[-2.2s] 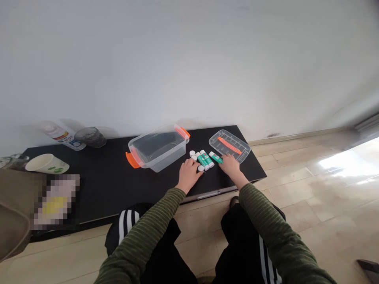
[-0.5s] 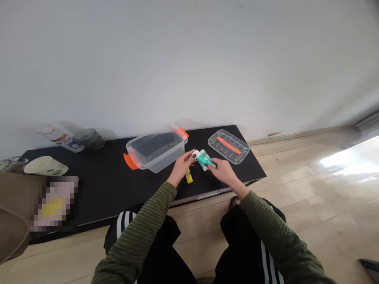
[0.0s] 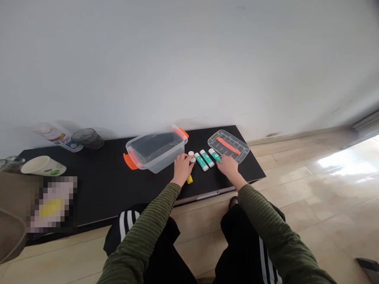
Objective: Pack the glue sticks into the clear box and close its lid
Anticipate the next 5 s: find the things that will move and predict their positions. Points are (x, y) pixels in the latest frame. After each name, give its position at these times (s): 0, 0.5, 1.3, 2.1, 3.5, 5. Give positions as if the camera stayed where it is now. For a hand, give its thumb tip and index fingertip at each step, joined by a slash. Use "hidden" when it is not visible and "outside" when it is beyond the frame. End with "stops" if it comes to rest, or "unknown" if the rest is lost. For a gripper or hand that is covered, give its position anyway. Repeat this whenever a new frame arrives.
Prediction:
white glue stick cap: (193, 159) (193, 161) (189, 154) (195, 158) (203, 155) hidden
left hand: (193, 164)/(194, 158) (193, 164)/(194, 160) (188, 153)/(189, 154) (192, 157)/(193, 154) (190, 161)/(194, 155) (189, 158)/(190, 155)
right hand: (218, 161)/(221, 160) (211, 158)/(211, 157) (208, 160)/(209, 158) (204, 168)/(203, 161) (209, 165)/(212, 161) (204, 171)/(203, 165)

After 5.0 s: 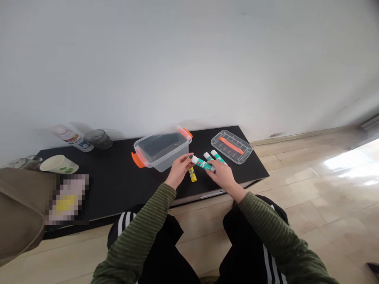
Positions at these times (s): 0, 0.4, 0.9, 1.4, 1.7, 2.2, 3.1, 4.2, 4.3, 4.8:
clear plastic box with orange latches: (163, 149) (163, 149) (165, 150) (157, 168) (150, 176) (153, 179) (156, 181) stops
green glue stick: (209, 158) (209, 158) (209, 158) (209, 158) (209, 158) (209, 158) (205, 163) (139, 207) (123, 218) (123, 218)
green glue stick: (203, 164) (195, 171) (178, 162) (131, 171) (124, 201) (131, 209) (119, 226) stops
left hand: (193, 157)/(194, 154) (191, 160)/(193, 157) (145, 154)/(139, 151) (138, 182)/(128, 182) (126, 196)/(123, 199) (131, 201)/(130, 203) (133, 200)/(131, 203) stops
right hand: (207, 170)/(206, 164) (197, 175)/(196, 174) (186, 165)/(186, 163) (153, 172)/(156, 167) (146, 196)/(148, 190) (153, 201)/(152, 197) (210, 167)/(213, 166) unknown

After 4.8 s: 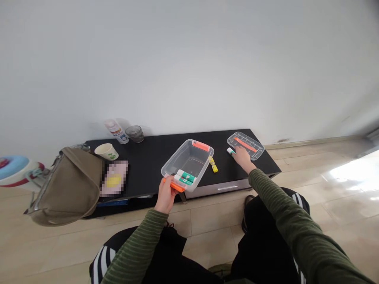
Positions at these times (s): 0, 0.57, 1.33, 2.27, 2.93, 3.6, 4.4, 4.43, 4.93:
clear plastic box with orange latches: (188, 165) (189, 164) (189, 164) (189, 165) (197, 166) (200, 163) (202, 159) stops
clear lid with orange handle: (246, 145) (246, 145) (246, 145) (246, 145) (246, 145) (246, 143) (240, 141) (242, 141) (217, 149)
green glue stick: (233, 153) (215, 142) (189, 172) (202, 164) stops
yellow glue stick: (213, 164) (213, 164) (213, 164) (216, 157) (199, 166) (218, 159) stops
left hand: (175, 176)/(173, 180) (175, 176)/(173, 178) (176, 176)/(172, 180) (175, 175)/(171, 179) (178, 169)/(177, 171) unknown
right hand: (233, 152)/(233, 150) (219, 149)/(218, 142) (196, 171)/(192, 171) (216, 160)/(218, 161) (200, 169)/(201, 166) (236, 145)/(232, 142) (253, 148)/(252, 145) (255, 145)/(255, 142) (234, 136)/(235, 138)

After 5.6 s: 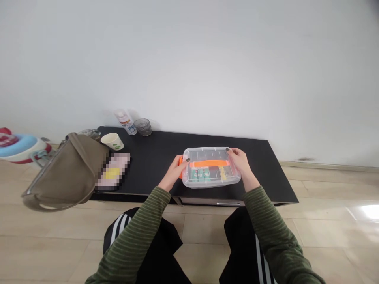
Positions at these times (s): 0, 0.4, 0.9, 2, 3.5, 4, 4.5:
clear plastic box with orange latches: (210, 170) (210, 170) (209, 171) (203, 175) (217, 226) (208, 218) (208, 201)
clear lid with orange handle: (211, 165) (210, 165) (210, 166) (204, 169) (218, 222) (209, 214) (208, 200)
pale drawer with metal handle: (226, 203) (226, 203) (226, 203) (226, 203) hidden (231, 236) (232, 231)
left hand: (189, 160)/(188, 158) (190, 161)/(188, 162) (192, 167)/(191, 170) (185, 172)/(181, 173) (198, 219)/(197, 214) (189, 213)/(187, 212) (189, 220)/(191, 220)
right hand: (227, 149)/(227, 150) (230, 159)/(229, 159) unknown

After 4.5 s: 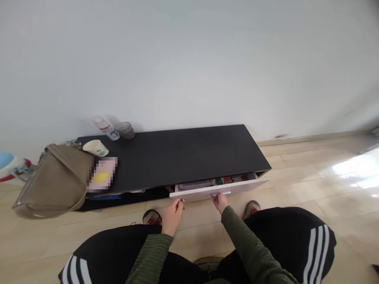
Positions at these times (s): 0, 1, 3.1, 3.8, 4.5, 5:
clear plastic box with orange latches: (197, 185) hidden (199, 203) (230, 188) (206, 156) (205, 154)
clear lid with orange handle: (197, 183) hidden (199, 201) (229, 183) (206, 149) (204, 149)
pale drawer with metal handle: (222, 204) (217, 183) (217, 183) (189, 199) (216, 186) (216, 186)
left hand: (181, 202)/(184, 203) (187, 186)/(186, 167) (179, 231)/(183, 229) (206, 210)/(208, 206) (186, 144)/(185, 149) (183, 144)/(185, 149)

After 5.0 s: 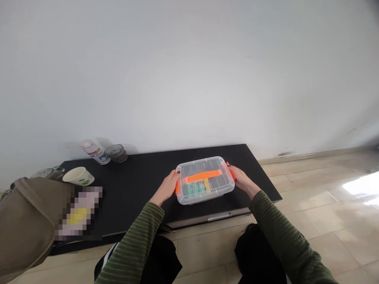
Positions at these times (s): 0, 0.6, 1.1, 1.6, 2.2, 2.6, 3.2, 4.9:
clear plastic box with orange latches: (205, 182) (206, 185) (191, 177) (178, 175) (175, 175) (175, 173) (168, 174) (168, 174)
clear lid with orange handle: (204, 177) (207, 181) (240, 162) (237, 162) (236, 166) stops
green glue stick: (201, 186) (201, 186) (201, 186) (201, 186) (181, 174) (176, 177) (190, 195) (220, 175)
green glue stick: (195, 188) (195, 188) (195, 188) (195, 188) (175, 179) (169, 183) (185, 204) (217, 180)
left hand: (180, 172)/(182, 177) (177, 174)/(184, 177) (162, 177)/(166, 180) (145, 180)/(150, 178) (177, 191)/(175, 191) (177, 190)/(174, 192) (185, 195)/(186, 188) (190, 199)/(189, 192)
right hand: (228, 168)/(227, 172) (219, 165)/(218, 161) (266, 154)/(274, 151) (244, 176)/(237, 171) (184, 178)/(186, 173) (181, 184)/(181, 176) (194, 199)/(194, 190) unknown

